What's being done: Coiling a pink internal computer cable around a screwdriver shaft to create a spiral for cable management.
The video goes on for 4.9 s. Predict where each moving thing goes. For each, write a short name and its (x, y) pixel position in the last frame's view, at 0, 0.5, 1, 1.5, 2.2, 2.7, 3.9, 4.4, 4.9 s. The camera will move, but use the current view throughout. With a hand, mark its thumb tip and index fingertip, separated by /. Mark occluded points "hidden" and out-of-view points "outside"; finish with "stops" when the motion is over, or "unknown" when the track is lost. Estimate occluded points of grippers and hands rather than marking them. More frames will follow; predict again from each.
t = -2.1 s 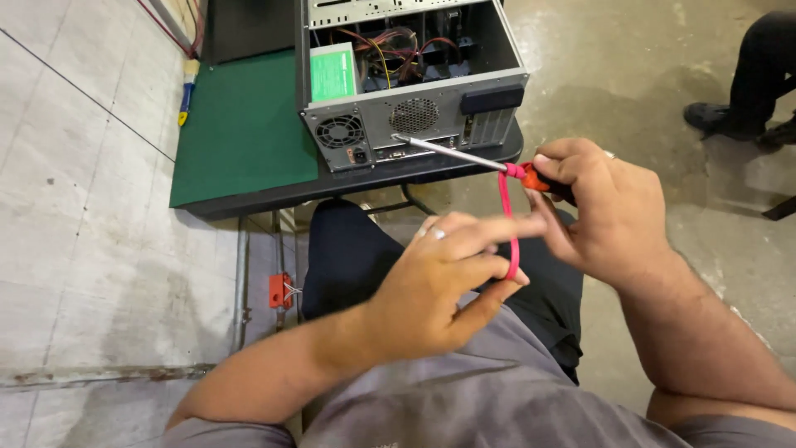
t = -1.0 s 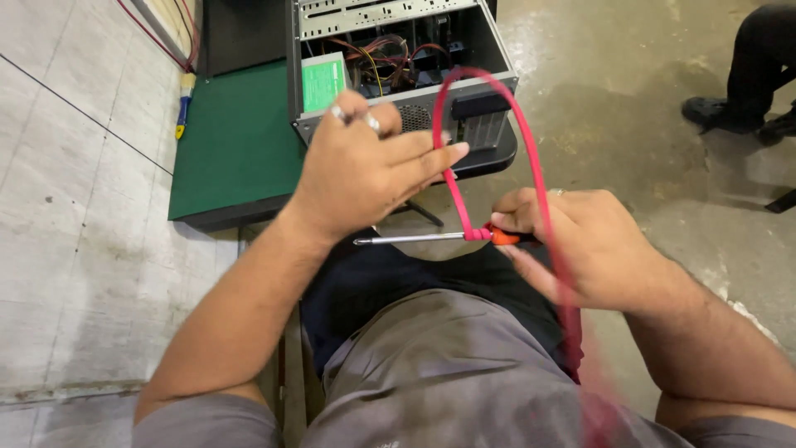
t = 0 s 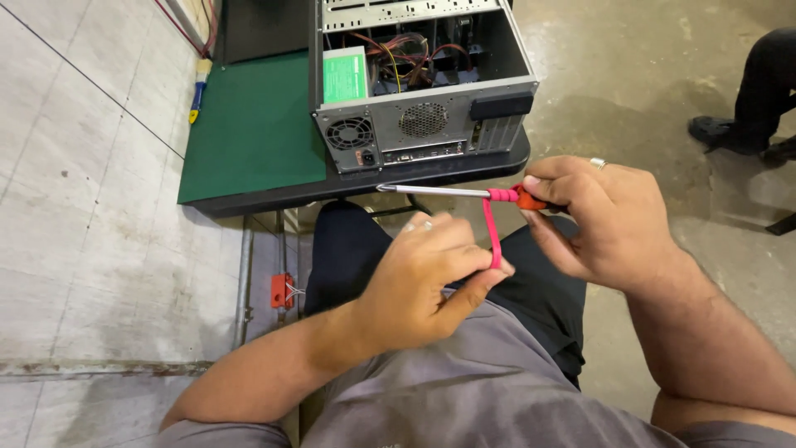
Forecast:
screwdriver with orange and black handle: (483, 194) (524, 200) (474, 234) (481, 226) (488, 204) (487, 202) (467, 246) (482, 222) (503, 187)
pink flat computer cable: (495, 243) (503, 245) (451, 206) (447, 189) (476, 236) (482, 243) (433, 197) (455, 231) (473, 229)
left hand: (500, 273)/(508, 275) (494, 235)/(518, 195) (462, 182)/(478, 187) (462, 216)/(473, 213) (467, 254)/(466, 266) (481, 266)/(489, 249) (432, 202)/(454, 199) (447, 243)/(453, 233) (465, 258)/(475, 245)
right hand: (528, 211)/(542, 192) (531, 208)/(538, 190) (511, 244)/(513, 229) (524, 235)/(537, 219) (535, 213)/(546, 199) (529, 221)/(536, 196) (515, 256)/(521, 240) (522, 231)/(537, 217) (543, 204)/(553, 184)

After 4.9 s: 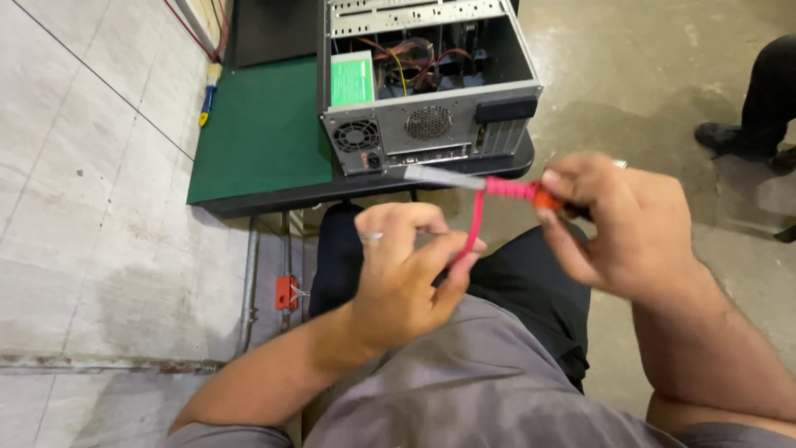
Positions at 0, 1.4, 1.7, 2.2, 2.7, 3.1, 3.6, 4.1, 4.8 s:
screwdriver with orange and black handle: (505, 188) (483, 230) (478, 230) (488, 219) (501, 208) (488, 187) (485, 199) (464, 232) (492, 202)
pink flat computer cable: (475, 228) (468, 194) (426, 198) (463, 219) (467, 229) (463, 205) (463, 215) (423, 200) (449, 217)
left hand: (467, 256)/(477, 244) (431, 204)/(469, 194) (429, 213)/(442, 202) (456, 227)/(466, 216) (455, 255)/(449, 254) (451, 235)/(462, 224) (440, 213)/(457, 192) (425, 187)/(435, 204) (452, 243)/(445, 244)
right hand: (544, 205)/(554, 185) (514, 241)/(509, 223) (515, 245)/(520, 224) (527, 232)/(536, 208) (538, 222)/(556, 204) (520, 207)/(531, 180) (514, 216)/(521, 193) (495, 241)/(497, 221) (530, 220)/(537, 190)

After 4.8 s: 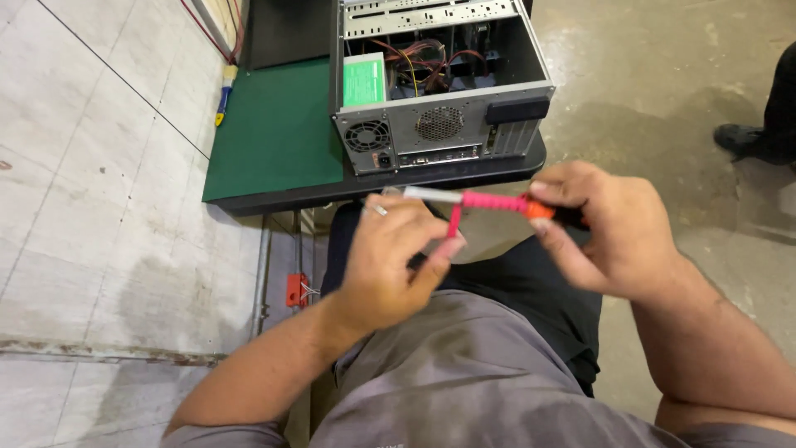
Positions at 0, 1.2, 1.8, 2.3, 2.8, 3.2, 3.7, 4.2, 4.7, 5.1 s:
screwdriver with orange and black handle: (500, 203) (489, 206) (488, 231) (497, 193) (493, 187) (491, 201) (489, 247) (501, 205) (491, 191) (490, 206)
pink flat computer cable: (456, 217) (448, 178) (439, 206) (446, 198) (451, 186) (440, 199) (440, 226) (454, 197) (445, 183) (436, 197)
left hand: (460, 243)/(452, 244) (437, 159)/(470, 140) (435, 188)/(445, 176) (434, 225)/(428, 229) (445, 226)/(457, 224) (421, 195)/(462, 192) (420, 215)/(452, 215) (442, 221)/(438, 212) (432, 220)/(449, 225) (415, 185)/(451, 193)
right hand: (538, 221)/(545, 191) (522, 223)/(535, 200) (527, 245)/(530, 217) (533, 214)/(547, 193) (526, 210)/(531, 182) (524, 222)/(536, 200) (527, 260)/(519, 233) (537, 227)/(541, 198) (522, 212)/(530, 187) (521, 224)/(532, 204)

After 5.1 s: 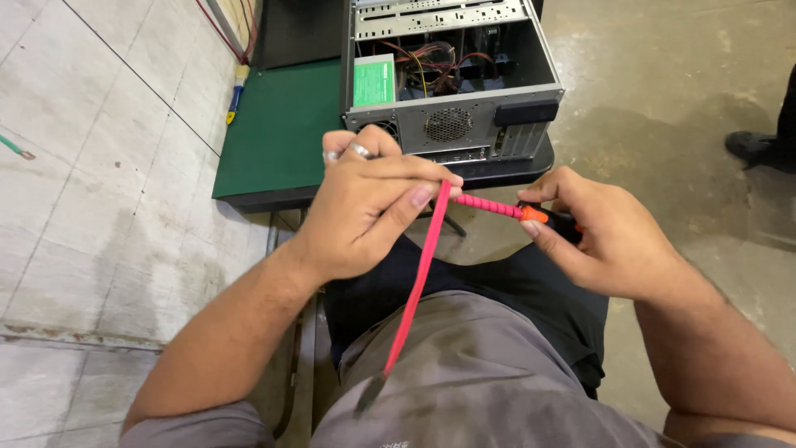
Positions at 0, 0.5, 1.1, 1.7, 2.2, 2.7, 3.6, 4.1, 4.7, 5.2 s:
screwdriver with orange and black handle: (498, 208) (497, 237) (510, 215) (508, 186) (499, 218) (505, 256) (503, 199) (501, 220) (497, 246) (512, 224)
pink flat computer cable: (445, 197) (445, 227) (463, 203) (454, 170) (439, 201) (441, 248) (450, 180) (448, 203) (435, 234) (463, 212)
left hand: (425, 185)/(460, 194) (432, 199)/(458, 213) (450, 216)/(451, 211) (443, 221)/(456, 231) (427, 175)/(462, 173) (431, 185)/(448, 185) (430, 206)/(445, 213) (411, 174)/(460, 182) (434, 184)/(433, 178) (437, 216)/(427, 217)
right hand: (528, 227)/(540, 206) (534, 252)/(531, 228) (545, 235)/(547, 209) (537, 208)/(545, 184) (528, 237)/(544, 218) (543, 268)/(543, 248) (528, 218)/(535, 201) (526, 237)/(527, 219) (524, 258)/(523, 239) (545, 247)/(556, 224)

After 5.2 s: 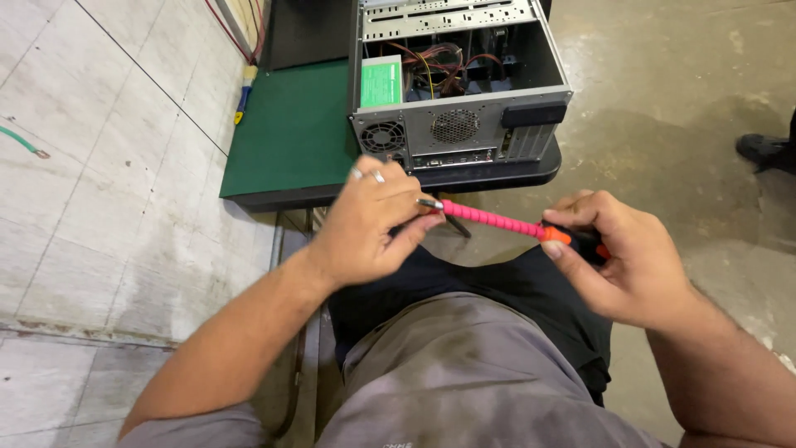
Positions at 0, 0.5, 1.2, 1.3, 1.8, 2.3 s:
screwdriver with orange and black handle: (516, 225) (498, 216) (505, 233) (504, 232) (511, 220) (535, 203)
pink flat computer cable: (466, 213) (447, 200) (454, 218) (453, 216) (456, 210) (489, 186)
left hand: (440, 217)/(431, 217) (426, 205)/(442, 239) (423, 205)/(417, 201) (425, 202)/(416, 198) (434, 186)/(404, 224) (426, 198)/(430, 176)
right hand: (549, 248)/(561, 225) (521, 238)/(537, 216) (534, 255)/(550, 236) (534, 256)/(547, 232) (539, 234)/(549, 221) (567, 227)/(595, 206)

